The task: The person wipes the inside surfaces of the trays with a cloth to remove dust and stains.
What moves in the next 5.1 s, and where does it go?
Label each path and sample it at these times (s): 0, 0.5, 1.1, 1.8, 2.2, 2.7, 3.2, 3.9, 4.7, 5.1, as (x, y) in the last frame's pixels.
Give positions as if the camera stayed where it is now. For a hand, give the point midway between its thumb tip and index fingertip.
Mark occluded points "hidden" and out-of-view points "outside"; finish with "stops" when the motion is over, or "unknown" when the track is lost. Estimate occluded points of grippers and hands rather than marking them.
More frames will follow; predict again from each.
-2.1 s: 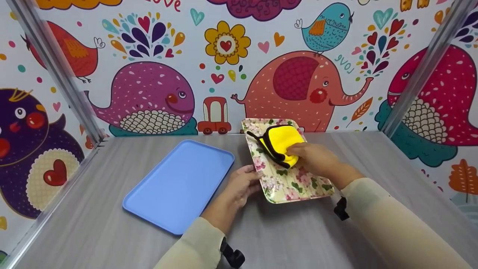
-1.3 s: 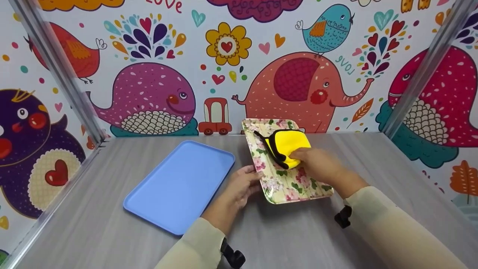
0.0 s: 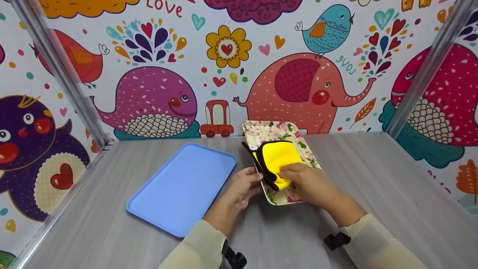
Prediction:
floral tray: (284, 163) (284, 162) (284, 161) (282, 161) (281, 160) (280, 160) (278, 159) stops
yellow cloth with black trim: (279, 163) (287, 159) (293, 157) (290, 161) (283, 165) (280, 171) (281, 174) (292, 163) (293, 167) (286, 171)
right hand: (283, 184) (295, 178) (302, 174) (294, 182) (285, 190) (280, 195) (286, 195) (299, 186) (299, 189) (290, 193)

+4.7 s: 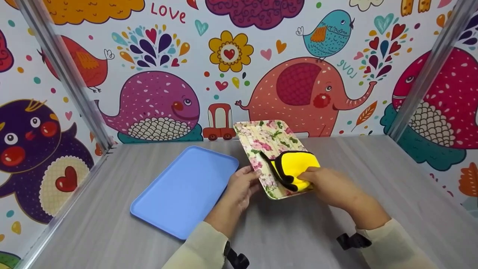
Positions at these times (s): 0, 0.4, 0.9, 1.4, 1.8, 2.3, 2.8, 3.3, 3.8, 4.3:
floral tray: (277, 159) (279, 159) (279, 160) (283, 162) (292, 165) (308, 169) (312, 172) stops
yellow cloth with black trim: (295, 170) (288, 174) (287, 178) (308, 176) (325, 155) (332, 145) (333, 144) (329, 145) (327, 148) (325, 150)
left hand: (261, 171) (261, 172) (261, 172) (262, 174) (270, 176) (282, 180) (288, 184) (286, 190) (283, 193) (280, 192)
right hand: (301, 191) (292, 196) (295, 197) (316, 176) (340, 148) (351, 138) (349, 137) (346, 138) (343, 140) (339, 142)

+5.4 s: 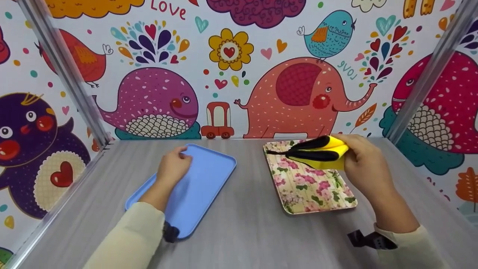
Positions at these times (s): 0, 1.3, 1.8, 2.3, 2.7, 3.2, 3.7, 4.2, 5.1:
blue plastic tray: (183, 190) (186, 190) (188, 191) (199, 189) (207, 186) (233, 176) (254, 184) (261, 186) (248, 176)
yellow cloth with black trim: (320, 152) (320, 154) (320, 154) (319, 155) (319, 154) (317, 154) (310, 155) (286, 169) (275, 183)
left hand: (188, 155) (153, 181) (154, 184) (167, 190) (178, 186) (200, 182) (222, 188) (225, 191) (217, 184)
right hand: (336, 145) (335, 146) (334, 146) (335, 147) (334, 147) (333, 146) (325, 148) (301, 163) (284, 203)

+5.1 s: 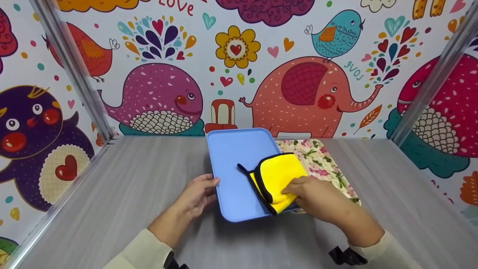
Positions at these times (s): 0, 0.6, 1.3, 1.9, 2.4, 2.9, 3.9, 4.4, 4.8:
yellow cloth with black trim: (279, 182) (279, 184) (266, 189) (257, 196) (257, 199) (265, 195) (278, 186) (278, 185) (276, 190)
right hand: (287, 202) (281, 205) (263, 211) (252, 222) (259, 228) (272, 222) (284, 209) (286, 208) (284, 214)

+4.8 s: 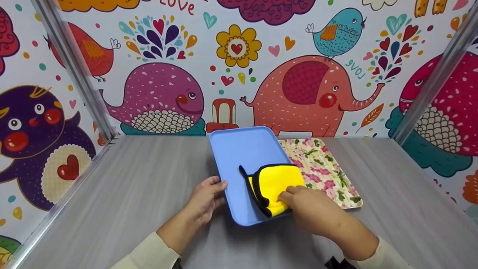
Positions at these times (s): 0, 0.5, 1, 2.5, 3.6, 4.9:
yellow cloth with black trim: (278, 189) (268, 193) (259, 197) (270, 181) (278, 176) (269, 188)
right hand: (285, 213) (273, 217) (260, 224) (278, 201) (285, 195) (274, 212)

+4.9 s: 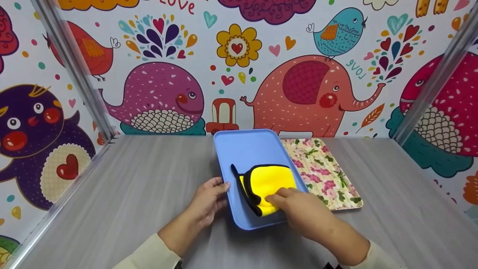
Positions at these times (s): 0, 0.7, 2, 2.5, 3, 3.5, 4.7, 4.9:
yellow cloth with black trim: (269, 188) (260, 195) (271, 178) (270, 165) (270, 158) (266, 154) (248, 151) (246, 153)
right hand: (274, 212) (265, 220) (280, 198) (277, 182) (274, 168) (269, 158) (243, 164) (243, 168)

